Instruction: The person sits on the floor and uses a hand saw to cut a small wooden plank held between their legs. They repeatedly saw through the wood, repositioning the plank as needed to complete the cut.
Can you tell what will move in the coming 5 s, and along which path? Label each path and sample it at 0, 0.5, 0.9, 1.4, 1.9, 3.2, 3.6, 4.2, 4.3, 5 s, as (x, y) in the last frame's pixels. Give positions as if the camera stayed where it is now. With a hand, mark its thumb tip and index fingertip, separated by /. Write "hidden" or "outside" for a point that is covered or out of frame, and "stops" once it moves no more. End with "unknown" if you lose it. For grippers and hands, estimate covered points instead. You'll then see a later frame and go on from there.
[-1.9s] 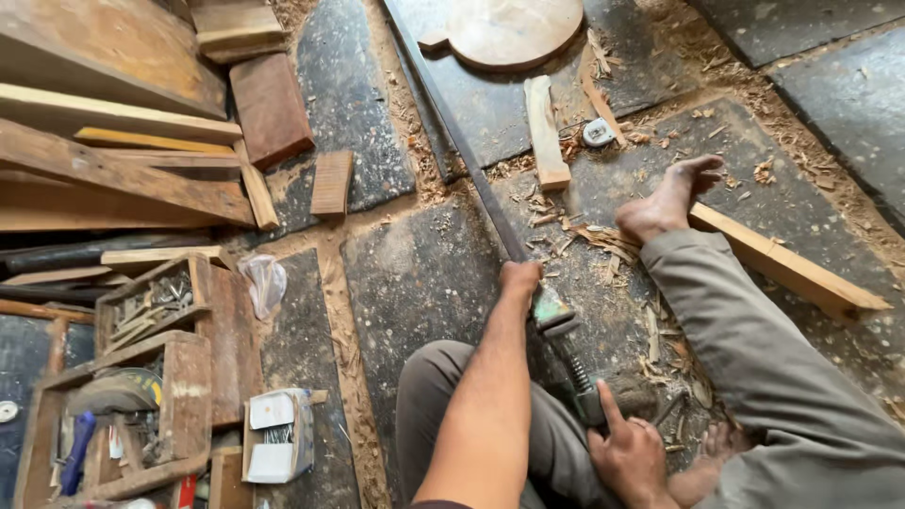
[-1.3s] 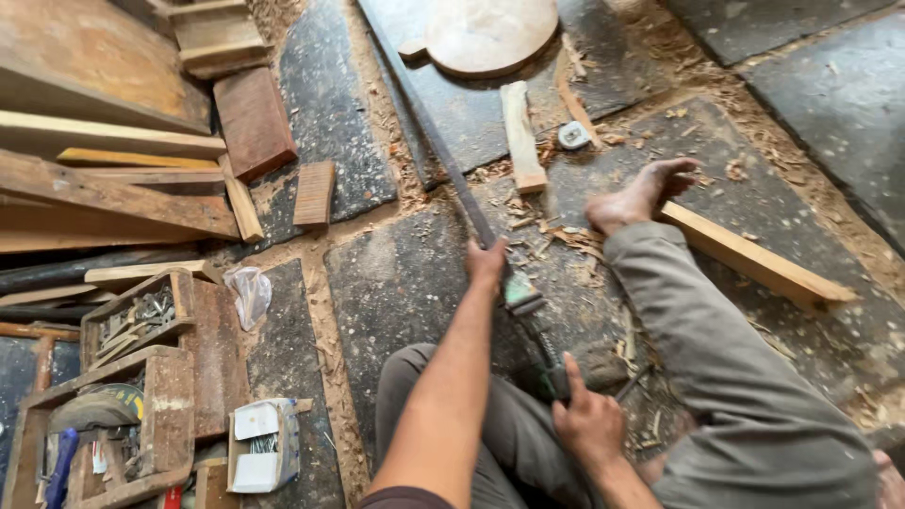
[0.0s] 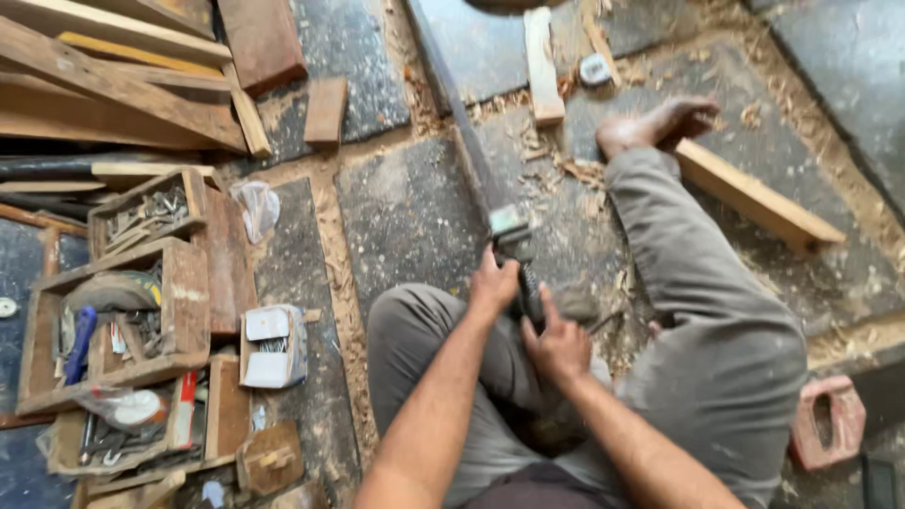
long metal bar clamp: (491, 191) (521, 173) (509, 181) (506, 189) (506, 193) (504, 198) (508, 199) (494, 202) (494, 202) (500, 177)
weathered dark wood block with green stain: (568, 305) (568, 305) (568, 305) (568, 305) (568, 305) (568, 305) (568, 305) (555, 300) (554, 299) (542, 294)
left hand: (514, 263)/(485, 244) (575, 259)/(525, 230) (554, 265)/(509, 233) (545, 257)/(527, 203) (547, 260)/(528, 229) (510, 242)/(505, 238) (522, 282)/(516, 280) (527, 349)/(492, 316) (515, 340)/(478, 306) (523, 312)/(505, 264)
right hand: (526, 321)/(545, 282) (566, 308)/(588, 272) (550, 314)/(573, 284) (540, 316)/(562, 282) (536, 319)/(559, 284) (606, 320)/(625, 315) (637, 322)/(636, 314) (748, 230)/(760, 206) (825, 217)/(814, 205) (533, 303)/(569, 268)

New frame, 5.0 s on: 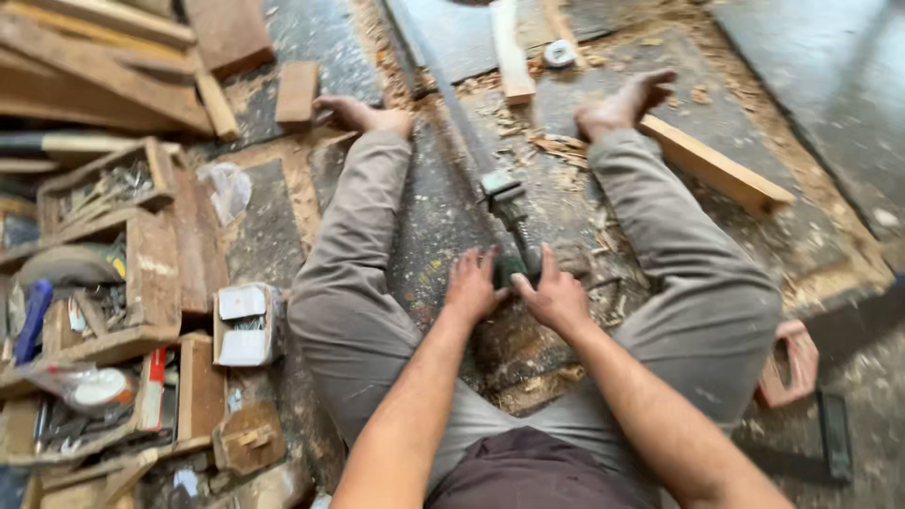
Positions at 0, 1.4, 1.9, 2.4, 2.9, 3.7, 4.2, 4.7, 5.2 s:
long metal bar clamp: (484, 158) (480, 177) (479, 171) (477, 162) (488, 178) stops
weathered dark wood block with green stain: (530, 266) (525, 278) (521, 277) (514, 282) stops
left hand: (511, 290)/(491, 244) (484, 273)/(471, 252) (501, 309)/(487, 274) (463, 261)/(453, 249) (462, 256)/(455, 244) (453, 251)/(451, 242) (485, 260)/(480, 239) (497, 254)/(493, 227) (489, 264)/(495, 234)
right hand: (520, 280)/(553, 245) (595, 296)/(576, 305) (687, 260)/(659, 271) (544, 292)/(532, 284) (510, 365)/(514, 330) (569, 358)/(600, 313) (556, 342)/(555, 317) (561, 376)/(575, 354) (542, 383)/(564, 338)

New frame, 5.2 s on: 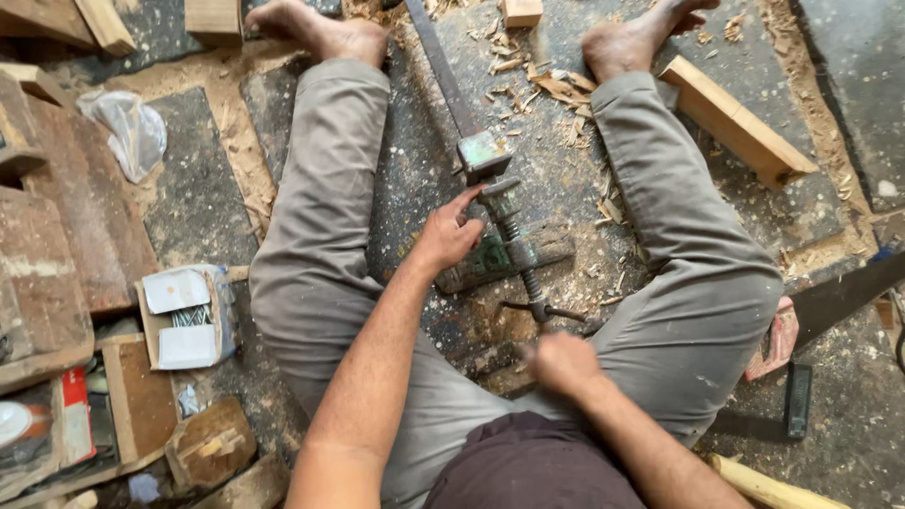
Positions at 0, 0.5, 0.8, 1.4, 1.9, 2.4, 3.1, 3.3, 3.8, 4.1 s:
long metal bar clamp: (468, 124) (462, 127) (469, 122) (469, 122) (469, 122) (469, 122) (469, 127) (462, 118) (447, 118) (446, 116)
light wooden plank with notched end: (737, 122) (737, 122) (737, 122) (749, 100) (515, 154) (548, 139) (558, 139) (557, 136) (546, 138) (556, 144)
left hand: (472, 224)/(478, 187) (469, 234)/(467, 194) (337, 24)/(292, 1) (323, 6)/outside (446, 200)/(451, 147) (477, 188)/(476, 138) (493, 185)/(492, 138) (491, 180)/(492, 129) (486, 189)/(485, 139) (494, 191)/(496, 143)
right hand: (523, 348)/(547, 300) (526, 370)/(519, 360) (740, 164)/(750, 152) (779, 155)/(781, 125) (511, 171)/(501, 138) (556, 161)/(555, 109) (522, 366)/(504, 352) (474, 376)/(452, 356) (462, 370)/(445, 347) (453, 370)/(440, 343)

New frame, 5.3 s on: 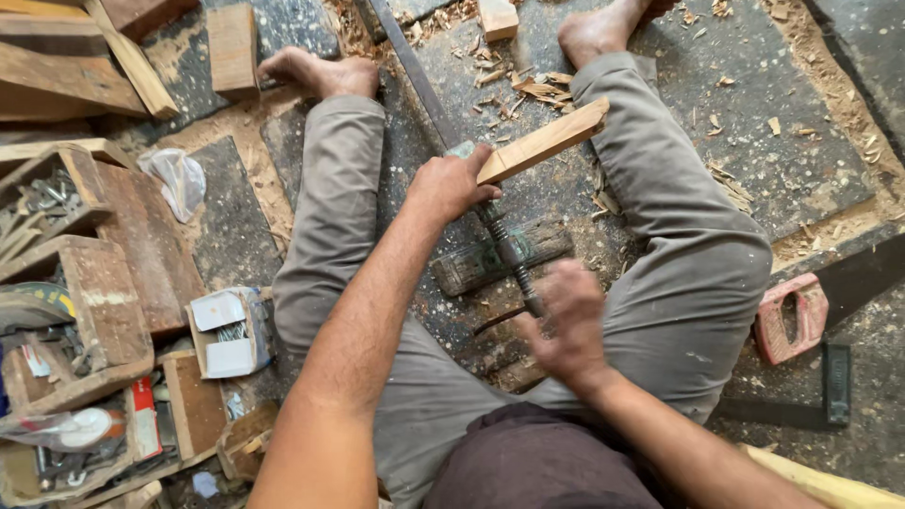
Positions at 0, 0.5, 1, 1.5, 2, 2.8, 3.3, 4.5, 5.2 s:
light wooden plank with notched end: (540, 144) (540, 144) (540, 147) (540, 145) (541, 149) (533, 154) (515, 154) (529, 156) (501, 162)
left hand: (500, 195)/(486, 150) (501, 198)/(488, 150) (504, 196)/(493, 150) (504, 191)/(493, 147) (507, 198)/(498, 158) (492, 205)/(485, 169) (464, 192)/(448, 160) (477, 191)/(467, 160) (338, 447)/(318, 430)
right hand: (524, 319)/(541, 284) (578, 300)/(571, 304) (582, 277)/(578, 251) (566, 246)/(569, 214) (552, 267)/(558, 265) (537, 244)/(540, 248) outside outside (738, 395)/(764, 361)

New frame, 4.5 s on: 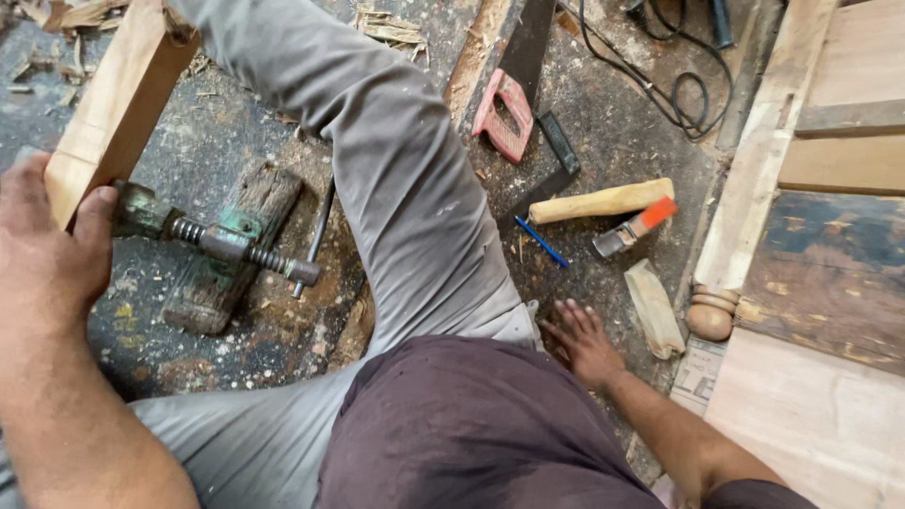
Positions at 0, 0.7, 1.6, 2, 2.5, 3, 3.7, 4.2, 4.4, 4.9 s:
light wooden plank with notched end: (120, 106) (74, 139) (74, 139) (74, 139) (74, 139) (74, 139) (98, 85) (107, 79) (94, 86) (101, 80)
hand saw with pink handle: (526, 57) (526, 57) (526, 57) (526, 57) (526, 57) (526, 57) (514, 44) (478, 14) (169, 159) (209, 193)
left hand: (109, 194)/(47, 163) outside (285, 480)/(241, 491) (274, 466)/(234, 491) outside (70, 375)/outside (33, 172)/(6, 165) (36, 116)/(41, 147) (48, 137)/(38, 145) (35, 108)/(11, 156)
right hand: (550, 347)/(545, 312) (513, 193)/(510, 155) outside (232, 67)/(222, 11) (555, 172)/(563, 153) outside (478, 107)/(478, 92) (527, 144)/(502, 108) (391, 217)/(354, 190) (430, 245)/(398, 214)

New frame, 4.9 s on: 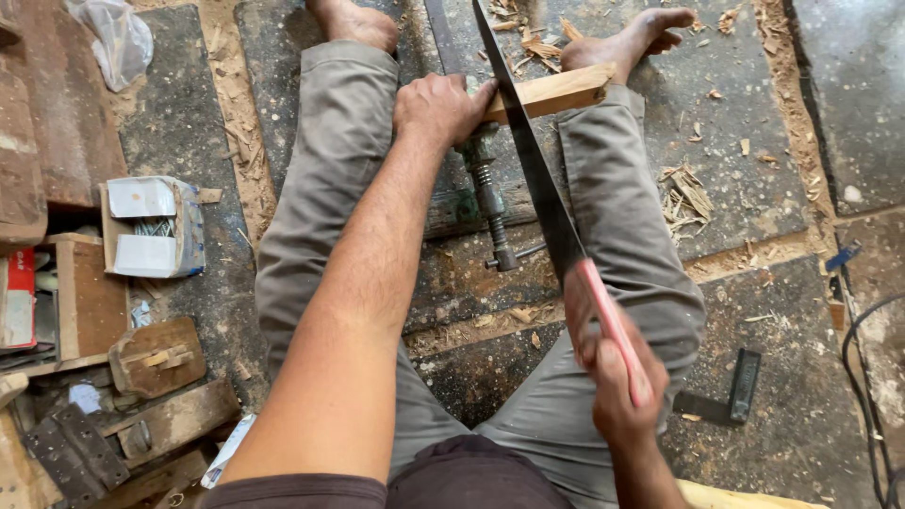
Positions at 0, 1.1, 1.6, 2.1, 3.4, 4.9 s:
light wooden plank with notched end: (537, 95) (520, 97) (500, 109) (482, 120) (499, 106) (505, 105)
hand saw with pink handle: (542, 184) (499, 38) (555, 235) (568, 286) (507, 299) (540, 153)
left hand: (495, 81)/(449, 88) (439, 126)/(446, 95) unknown
right hand: (609, 343)/(605, 304) (533, 98)/(528, 115) (558, 326)/(561, 293) (605, 420)/(602, 408) (575, 39)/(576, 58) (530, 241)/(526, 223)

